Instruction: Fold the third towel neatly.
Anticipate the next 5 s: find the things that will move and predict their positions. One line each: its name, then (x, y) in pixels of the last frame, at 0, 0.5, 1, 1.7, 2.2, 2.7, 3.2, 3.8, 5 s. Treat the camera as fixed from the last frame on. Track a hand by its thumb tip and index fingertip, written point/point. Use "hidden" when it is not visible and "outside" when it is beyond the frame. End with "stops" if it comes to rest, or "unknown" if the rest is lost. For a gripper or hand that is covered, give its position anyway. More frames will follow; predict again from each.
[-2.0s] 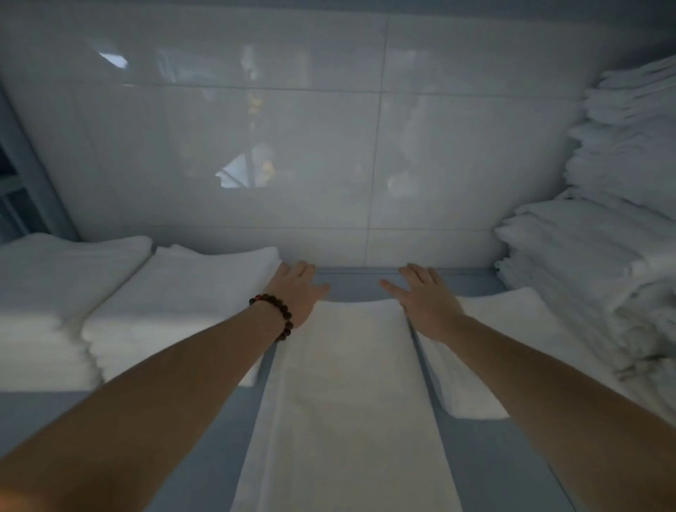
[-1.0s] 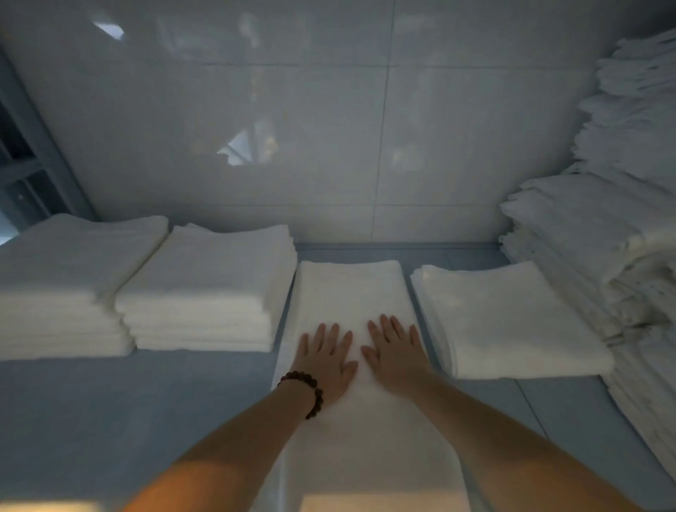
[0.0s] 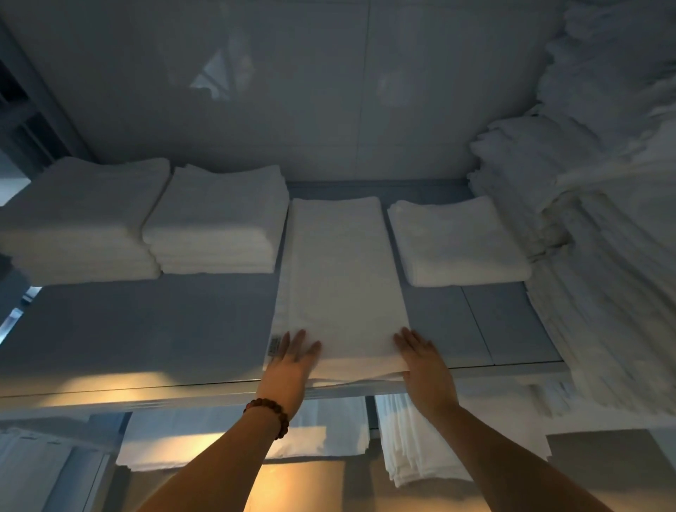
white towel: (340, 283) (347, 289) (346, 292) (350, 296) (349, 302) (344, 298) (346, 291) stops
left hand: (288, 369)/(317, 334) (287, 360)/(302, 323) (320, 333)/(322, 317) (300, 292)/(314, 279) (309, 272)/(319, 263) (294, 270)/(299, 258) (340, 266)/(332, 245) (348, 298)/(322, 266) (333, 277)/(323, 256)
right hand: (407, 359)/(397, 327) (419, 372)/(387, 335) (386, 345)/(387, 319) (358, 321)/(369, 285) (366, 285)/(369, 270) (350, 284)/(356, 258) (346, 257)/(354, 239) (317, 264)/(304, 253) (346, 271)/(346, 252)

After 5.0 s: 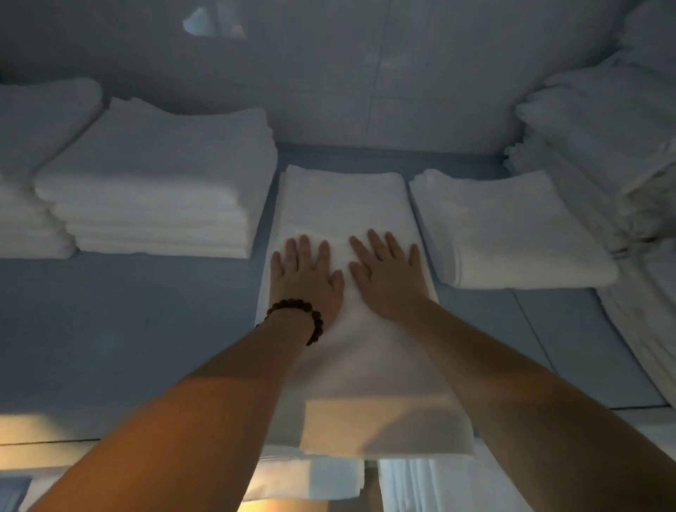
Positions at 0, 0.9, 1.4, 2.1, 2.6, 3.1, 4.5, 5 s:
white towel: (354, 290) (345, 288) (344, 288) (352, 297) (363, 311) (377, 340) (389, 449) (353, 380)
left hand: (336, 268)/(323, 238) (332, 383)/(318, 328) (344, 245)/(341, 222) (355, 330)/(344, 286) (298, 461)/(339, 390) (296, 505)/(342, 431) (208, 361)/(235, 277) (261, 302)/(289, 277)
right hand: (355, 261)/(356, 234) (384, 366)/(397, 319) (357, 279)/(360, 250) (397, 352)/(407, 311) (435, 453)/(405, 392) (484, 495)/(436, 435) (567, 346)/(547, 315) (429, 296)/(431, 297)

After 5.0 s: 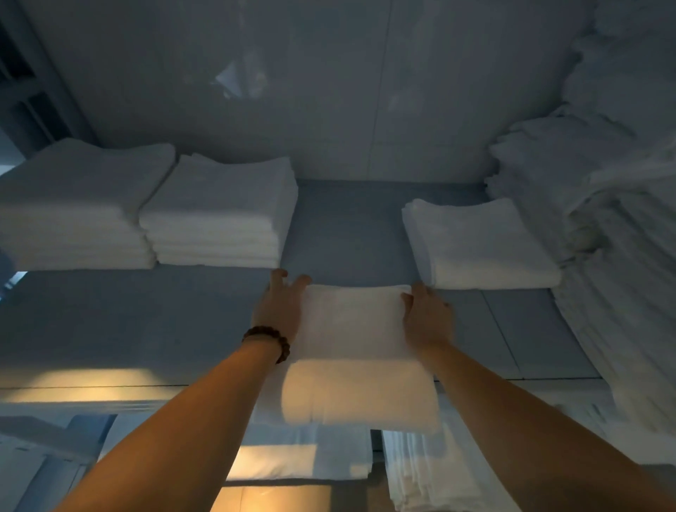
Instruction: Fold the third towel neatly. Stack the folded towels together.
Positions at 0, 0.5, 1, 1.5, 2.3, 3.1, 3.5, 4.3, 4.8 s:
white towel: (354, 354) (345, 350) (344, 325) (344, 321) (348, 329) (367, 295) (475, 223) (487, 239) (483, 247)
left hand: (288, 297)/(308, 280) (318, 315)/(318, 293) (334, 306)/(330, 279) (337, 326)/(337, 295) (311, 347)/(308, 315) (333, 302)/(340, 279) (451, 223)/(448, 209) (455, 236)/(449, 221) (469, 252)/(446, 231)
right hand: (409, 292)/(412, 295) (370, 325)/(372, 298) (351, 305)/(355, 280) (343, 321)/(348, 291) (390, 343)/(403, 314) (399, 329)/(393, 289) (511, 228)/(501, 195) (529, 239)/(546, 207) (511, 245)/(528, 225)

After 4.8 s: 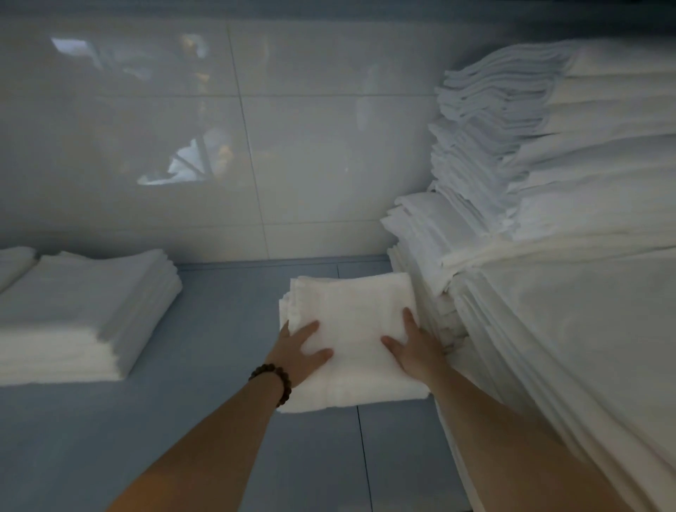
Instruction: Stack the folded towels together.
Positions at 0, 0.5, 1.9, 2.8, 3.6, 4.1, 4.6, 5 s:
white towel: (354, 338) (308, 383) (125, 447) (116, 455) (120, 456) (89, 453) outside outside
white towel: hidden (314, 407) outside outside stops
left hand: (332, 347)/(316, 320) (275, 400)/(263, 365) (126, 428)/(145, 385) outside/(77, 456) (70, 433)/(91, 382) (33, 434)/(71, 378) outside outside
right hand: (383, 334)/(407, 307) (341, 381)/(370, 346) (121, 437)/(149, 391) (175, 465)/(220, 420) (193, 443)/(220, 405) (161, 445)/(171, 393) outside outside

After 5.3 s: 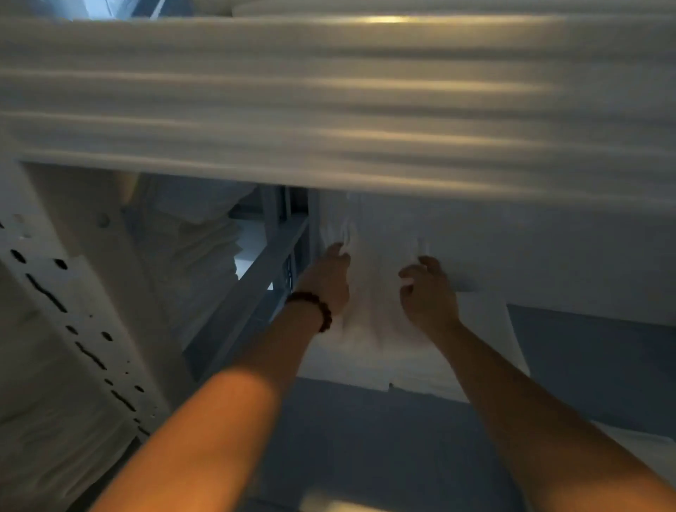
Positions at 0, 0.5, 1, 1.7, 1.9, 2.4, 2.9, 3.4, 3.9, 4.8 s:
white towel: (374, 296) (354, 292) (346, 292) stops
white towel: (639, 449) (639, 449) (639, 449) (639, 449) (639, 449) (639, 449) (639, 449) outside outside outside
left hand: (335, 278)/(346, 251) (313, 277)/(325, 255) (339, 300)/(327, 285) (354, 354)/(342, 331) (374, 379)/(361, 348) (466, 456)/(451, 411) (621, 502)/(580, 449) (570, 484)/(532, 444) (588, 506)/(564, 446) outside/(613, 452)
right hand: (408, 287)/(401, 277) (385, 283)/(382, 269) (352, 303)/(359, 287) (378, 346)/(387, 328) (405, 384)/(418, 360) (495, 463)/(512, 442) outside/(666, 488) outside outside outside

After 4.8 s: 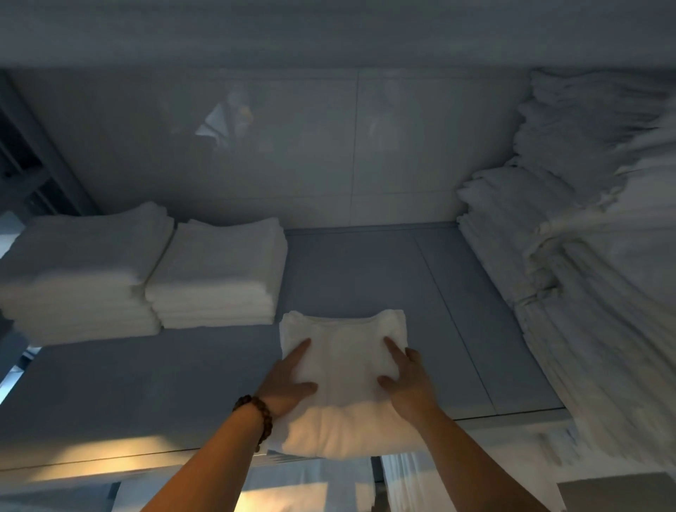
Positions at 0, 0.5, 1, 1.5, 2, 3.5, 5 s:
white towel: (344, 382) (365, 333) (227, 261) (205, 232) (218, 246) (195, 242) (186, 258)
left hand: (317, 380)/(309, 334) (328, 331)/(325, 273) (183, 257)/(171, 198) (166, 219)/(164, 183) (179, 238)/(175, 219) (186, 283)/(171, 257) (37, 294)/(34, 257)
right hand: (381, 375)/(387, 337) (401, 323)/(403, 281) (263, 246)/(258, 204) (234, 211)/(229, 204) (260, 236)/(257, 227) (243, 243)/(253, 242) (88, 282)/(93, 249)

